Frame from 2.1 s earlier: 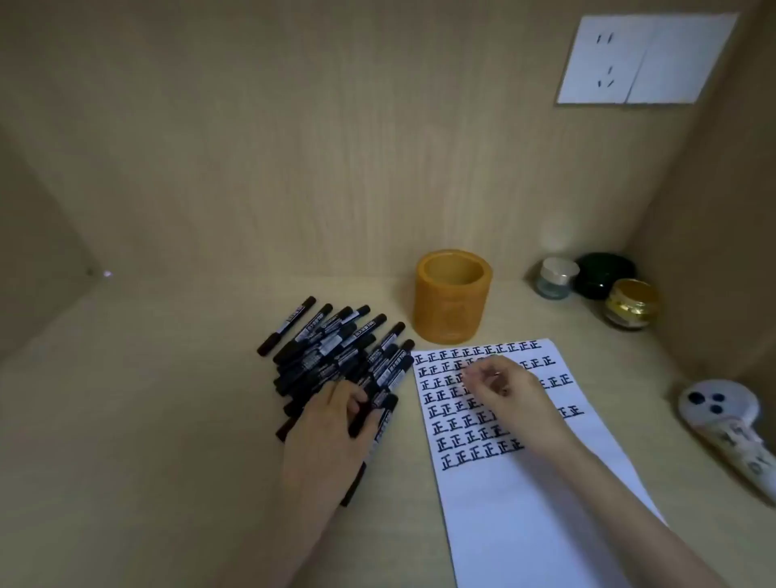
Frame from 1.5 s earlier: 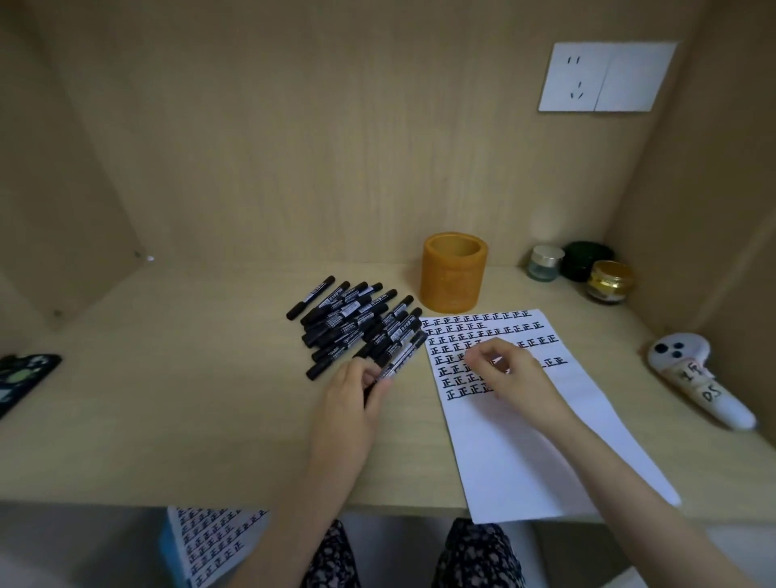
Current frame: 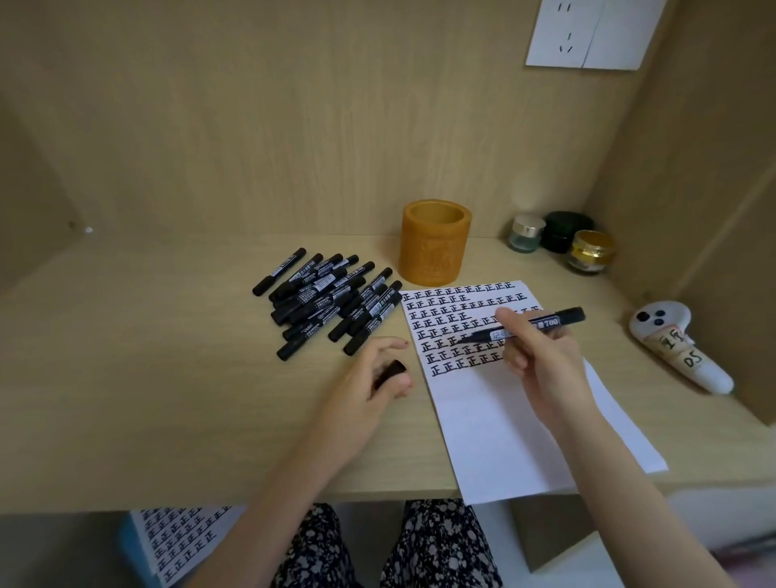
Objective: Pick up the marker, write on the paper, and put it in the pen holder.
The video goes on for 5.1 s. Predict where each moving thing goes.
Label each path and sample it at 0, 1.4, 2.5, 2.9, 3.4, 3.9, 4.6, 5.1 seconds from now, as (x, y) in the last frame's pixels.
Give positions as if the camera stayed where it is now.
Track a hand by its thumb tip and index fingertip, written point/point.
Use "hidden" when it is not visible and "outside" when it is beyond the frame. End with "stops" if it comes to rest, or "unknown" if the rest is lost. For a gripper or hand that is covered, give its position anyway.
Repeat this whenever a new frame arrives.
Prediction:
black marker: (524, 326) (487, 355) (489, 355) (487, 354) (487, 356) (487, 357) (507, 352) (484, 355)
left hand: (415, 374)/(417, 346) (437, 422)/(453, 395) (436, 422)/(453, 395) (436, 422)/(451, 396) (436, 421)/(451, 395) (437, 422)/(453, 395) (437, 419)/(451, 394) (418, 392)/(404, 374)
right hand: (497, 310)/(525, 331) (452, 347)/(455, 365) (458, 351)/(460, 369) (454, 348)/(455, 368) (455, 354)/(457, 373) (457, 357)/(458, 372) (473, 338)/(480, 360) (456, 330)/(464, 359)

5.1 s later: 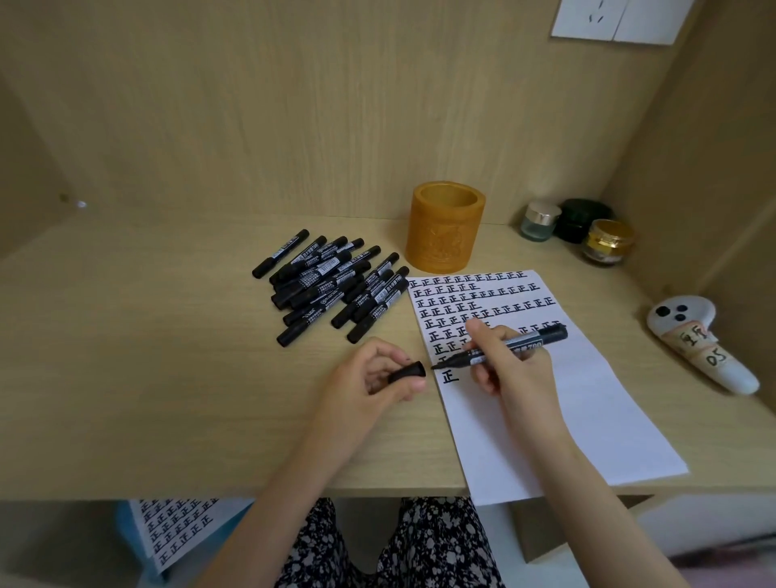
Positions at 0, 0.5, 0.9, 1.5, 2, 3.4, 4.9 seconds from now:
black marker: (501, 348) (457, 351) (456, 349) (441, 329) (485, 158) (450, 191) (450, 191)
black marker: (378, 310) (378, 310) (378, 310) (378, 310) (384, 301) (441, 314) (522, 342)
left hand: (426, 384)/(411, 365) (427, 385)/(408, 374) (429, 378)/(410, 372) (428, 324)/(425, 320) (380, 318)/(369, 298) (424, 339)/(429, 346) (451, 418)/(468, 395)
right hand: (469, 319)/(477, 350) (433, 331)/(450, 367) (421, 332)/(442, 366) (435, 335)/(441, 324) (483, 154)/(489, 149) (421, 306)/(427, 336) (480, 330)/(491, 355)

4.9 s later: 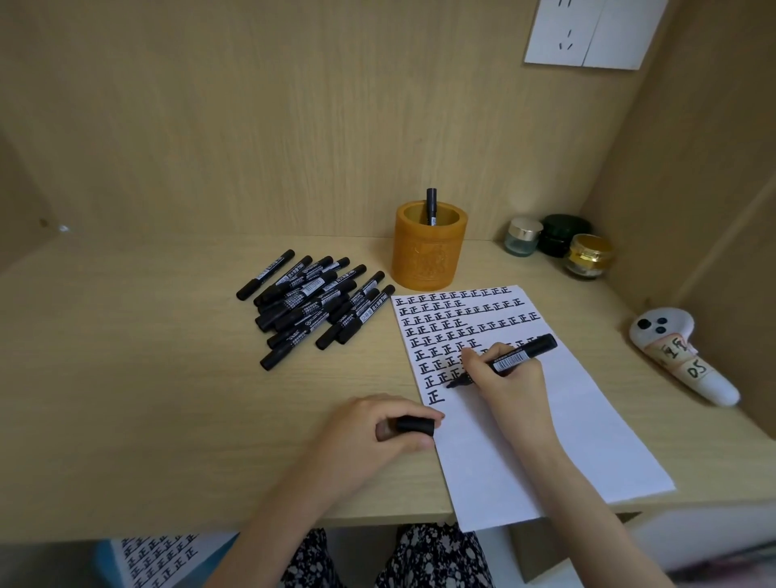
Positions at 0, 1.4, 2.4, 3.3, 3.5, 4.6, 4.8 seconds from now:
left hand: (436, 441)/(453, 416) (436, 440)/(450, 418) (436, 439)/(452, 415) (435, 440)/(450, 417) (435, 441)/(449, 417) (426, 408)/(418, 379) (429, 403)/(414, 382)
right hand: (465, 348)/(476, 373) (467, 361)/(476, 381) (460, 354)/(470, 381) (468, 361)/(482, 383) (472, 361)/(485, 379) (474, 333)/(491, 363) (460, 339)/(488, 374)

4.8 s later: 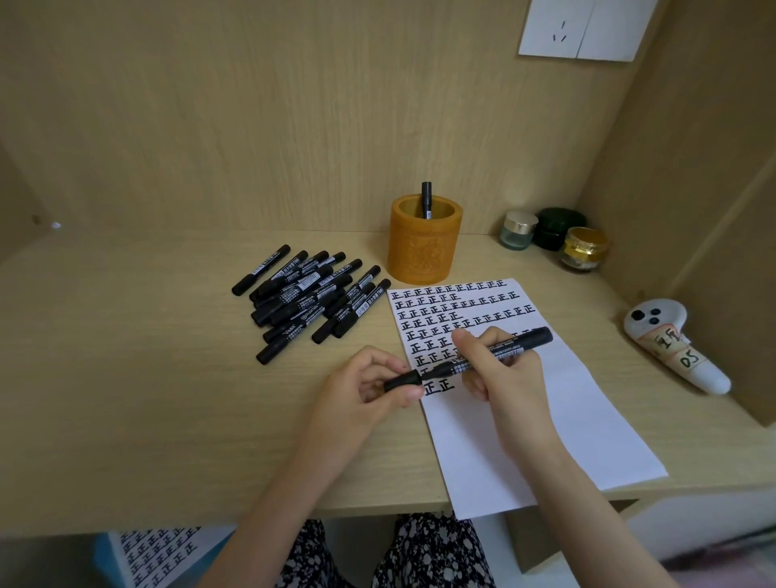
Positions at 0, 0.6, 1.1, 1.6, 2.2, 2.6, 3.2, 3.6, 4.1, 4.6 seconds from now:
black marker: (487, 355) (455, 361) (418, 343) (447, 236) (424, 203) stops
black marker: (361, 308) (361, 308) (361, 308) (361, 308) (368, 303) (379, 296) (434, 309) (443, 325) (459, 331) (512, 341)
left hand: (424, 394)/(410, 374) (428, 392)/(412, 388) (397, 348)/(392, 337) (367, 318)/(366, 302) (360, 324)/(354, 296) (362, 319)/(364, 294) (411, 333)/(418, 348) (423, 345)/(432, 365) (435, 353)/(439, 357) (443, 430)/(452, 405)
right hand: (455, 331)/(482, 365) (426, 343)/(452, 371) (428, 342)/(434, 324) (437, 237)/(447, 218) (419, 203)/(435, 195) (401, 251)/(407, 268) (420, 296)/(425, 314) (431, 310)/(439, 332) (448, 310)/(461, 337) (483, 320)/(472, 343)

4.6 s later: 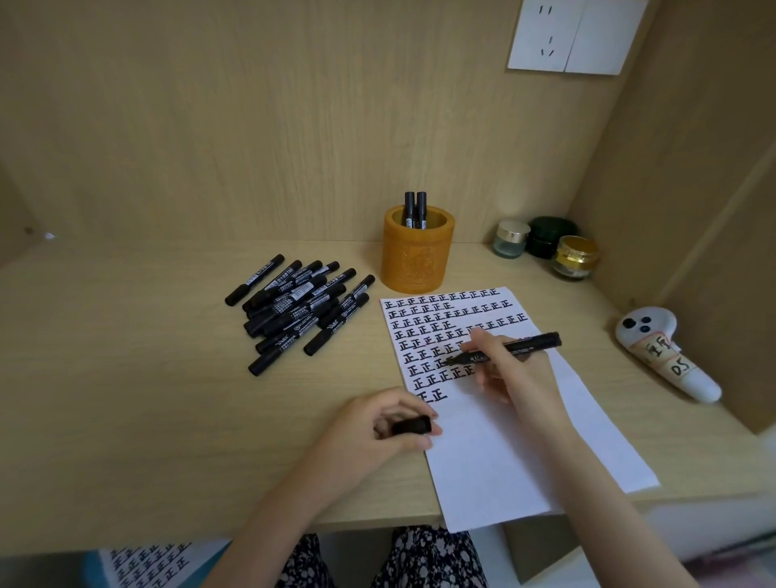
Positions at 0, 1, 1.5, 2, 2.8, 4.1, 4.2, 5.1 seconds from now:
black marker: (502, 352) (497, 363) (503, 363) (502, 365) (498, 365) (509, 363) (512, 362) (453, 381)
left hand: (435, 441)/(444, 416) (436, 448)/(450, 422) (437, 447)/(450, 421) (436, 448)/(449, 421) (436, 448)/(450, 421) (438, 449)/(450, 421) (437, 446)/(450, 419) (424, 411)/(411, 395)
right hand: (474, 330)/(465, 353) (464, 351)/(477, 376) (472, 353)/(482, 375) (472, 363)/(487, 382) (468, 354)/(481, 379) (479, 360)/(491, 374) (480, 353)/(492, 372) (431, 353)/(453, 383)

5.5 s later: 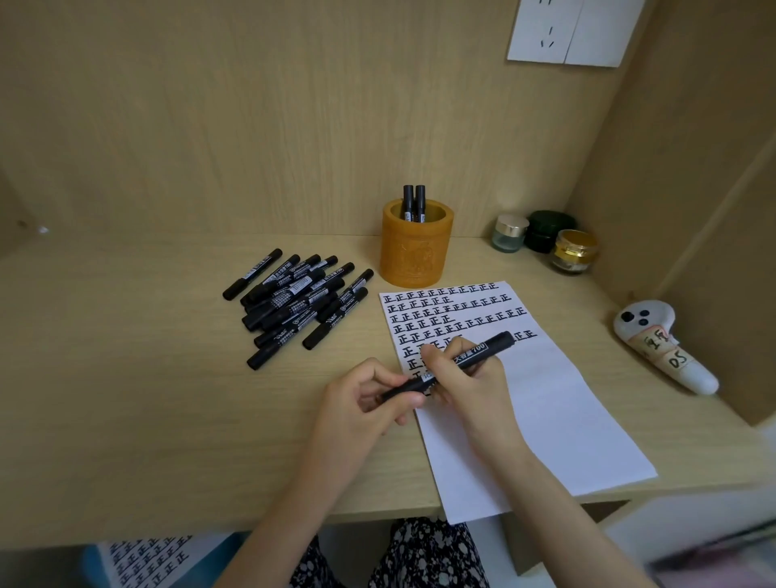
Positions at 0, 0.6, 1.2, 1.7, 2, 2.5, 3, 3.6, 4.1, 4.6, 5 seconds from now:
black marker: (449, 367) (419, 351) (457, 155) (433, 188) (431, 199) stops
black marker: (336, 318) (336, 318) (336, 318) (343, 319) (344, 318) (381, 303) (428, 333) (447, 347) (523, 335) (521, 347) (517, 349)
left hand: (426, 399)/(411, 392) (402, 352)/(398, 346) (337, 332)/(331, 309) (335, 334)/(325, 313) (336, 332)/(331, 313) (367, 332)/(373, 314) (413, 350)/(430, 361) (435, 367)/(444, 370) (431, 405)/(434, 371) (440, 430)/(453, 406) (439, 433)/(453, 408)
right hand: (423, 346)/(447, 375) (410, 357)/(411, 340) (455, 163)/(461, 157) (437, 199)/(447, 184) (449, 200)/(468, 184) (422, 234)/(401, 266) (410, 318)/(415, 338) (430, 330)/(436, 361) (496, 317)/(499, 338) (475, 334)/(494, 359) (478, 341)/(488, 365)

